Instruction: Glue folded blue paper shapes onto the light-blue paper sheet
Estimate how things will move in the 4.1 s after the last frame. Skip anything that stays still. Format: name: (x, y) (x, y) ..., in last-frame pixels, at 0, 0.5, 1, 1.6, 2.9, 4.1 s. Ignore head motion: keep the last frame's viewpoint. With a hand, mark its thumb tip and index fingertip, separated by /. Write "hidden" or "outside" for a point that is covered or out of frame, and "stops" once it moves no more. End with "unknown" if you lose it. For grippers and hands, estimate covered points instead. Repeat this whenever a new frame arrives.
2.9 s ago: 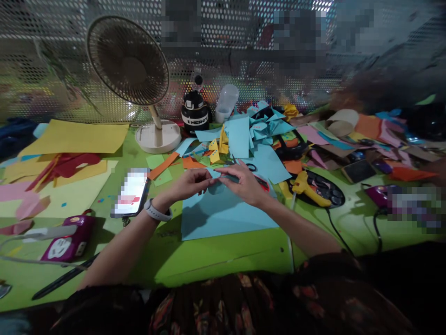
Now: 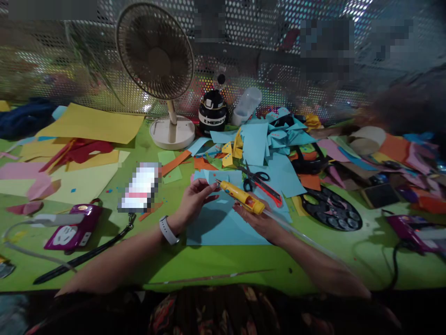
yellow hot glue gun: (244, 197) (246, 198) (244, 199) (245, 201) (318, 204) (311, 212)
small light-blue paper strip: (223, 178) (224, 179) (223, 178) (222, 178) (218, 168) (205, 164)
left hand: (217, 186)/(210, 186) (218, 187)/(211, 187) (217, 187)/(211, 187) (219, 188)/(213, 188) (210, 177)/(203, 175) (196, 169)/(190, 170)
right hand: (235, 207)/(235, 204) (234, 206)/(239, 206) (235, 206)/(239, 207) (235, 209)/(244, 210) (314, 211)/(315, 200) (338, 186)/(319, 177)

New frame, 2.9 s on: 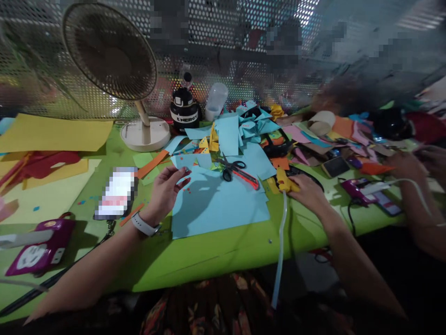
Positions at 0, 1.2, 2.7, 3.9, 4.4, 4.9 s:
small light-blue paper strip: (192, 162) (179, 160) (190, 172) (195, 177) stops
left hand: (186, 170)/(179, 171) (171, 166)/(165, 167) (184, 177)/(179, 178) (190, 182)/(190, 183) stops
right hand: (285, 189)/(286, 180) (298, 163)/(285, 158) (205, 174)/(194, 164) (202, 173)/(197, 160) (202, 176)/(198, 164) (204, 187)/(196, 176)

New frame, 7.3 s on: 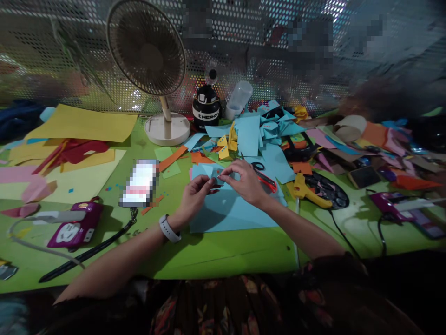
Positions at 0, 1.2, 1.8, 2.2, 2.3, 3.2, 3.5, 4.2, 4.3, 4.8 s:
left hand: (216, 181)/(212, 183) (220, 185)/(218, 186) (221, 185)/(218, 188) (221, 186)/(218, 189) (221, 186)/(218, 189) (218, 184)/(218, 188) (220, 185)/(217, 190) (220, 187)/(216, 191) stops
right hand: (220, 175)/(222, 177) (224, 180)/(221, 174) (226, 182)/(222, 174) (225, 184)/(221, 174) (225, 184)/(221, 174) (225, 185)/(221, 172) (224, 184)/(221, 171) (225, 184)/(222, 166) stops

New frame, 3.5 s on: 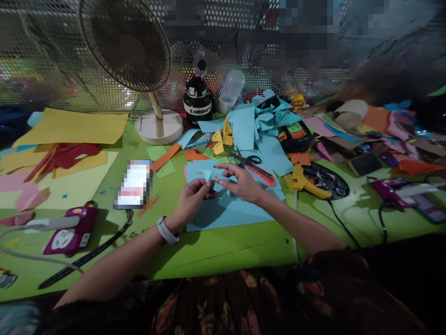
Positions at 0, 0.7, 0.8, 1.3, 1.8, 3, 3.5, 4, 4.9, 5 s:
yellow hot glue gun: (302, 181) (302, 181) (302, 181) (302, 181) (302, 181) (302, 181) (302, 181) (302, 181) (336, 166) (309, 164)
left hand: (214, 182)/(212, 187) (214, 185)/(211, 188) (214, 185)/(211, 189) (215, 186)/(211, 189) (217, 187)/(213, 189) (208, 180)/(208, 185) (214, 183)/(209, 187) (208, 178)/(201, 178) (202, 175)/(196, 172) (202, 175)/(196, 172)
right hand: (218, 182)/(215, 167) (219, 181)/(216, 163) (218, 181)/(216, 163) (218, 180)/(216, 161) (220, 184)/(214, 162) (220, 183)/(213, 162) (224, 173)/(215, 156) (316, 176)/(311, 165) (311, 182)/(306, 179) (298, 175)/(288, 176)

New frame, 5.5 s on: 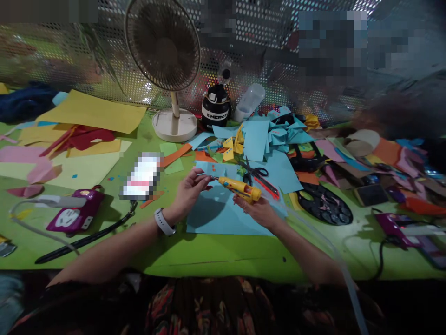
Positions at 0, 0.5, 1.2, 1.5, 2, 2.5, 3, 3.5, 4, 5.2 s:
yellow hot glue gun: (241, 189) (244, 188) (244, 188) (244, 188) (244, 188) (244, 188) (244, 190) (244, 190) (244, 190) (311, 204)
small light-blue paper strip: (221, 171) (222, 172) (222, 172) (222, 172) (222, 172) (222, 172) (222, 172) (222, 172) (222, 172) (213, 160)
left hand: (211, 178)/(206, 174) (214, 179)/(208, 175) (214, 179)/(209, 176) (215, 180)/(209, 176) (215, 180)/(209, 176) (215, 180)/(210, 176) (215, 180)/(210, 177) (215, 180)/(210, 176) (215, 180)/(210, 176) (205, 168)/(201, 168)
right hand: (234, 199)/(230, 195) (235, 197)/(232, 197) (234, 199)/(232, 195) (234, 198)/(231, 195) (234, 199)/(231, 194) (234, 199)/(231, 195) (234, 200)/(231, 197) (234, 200)/(231, 196) (234, 199)/(232, 196) (313, 212)/(313, 197)

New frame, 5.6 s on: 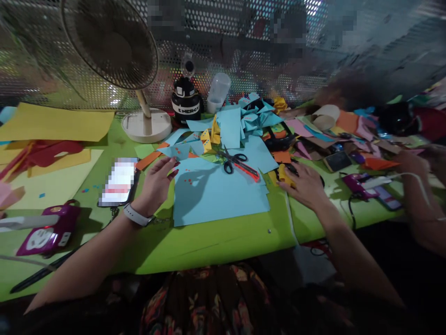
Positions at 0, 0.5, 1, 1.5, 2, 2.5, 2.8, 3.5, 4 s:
yellow hot glue gun: (284, 175) (282, 175) (280, 175) (281, 175) (282, 179) (276, 184) stops
small light-blue paper strip: (183, 150) (176, 148) (173, 153) (171, 152) (170, 153) (169, 155) (169, 156) (170, 158) (178, 160)
left hand: (176, 160)/(172, 160) (170, 156)/(167, 157) (164, 160)/(162, 161) (160, 158)/(157, 160) (161, 159)/(158, 161) (162, 161)/(159, 163) (163, 161)/(160, 163) (165, 162)/(162, 164) (171, 164)/(169, 167)

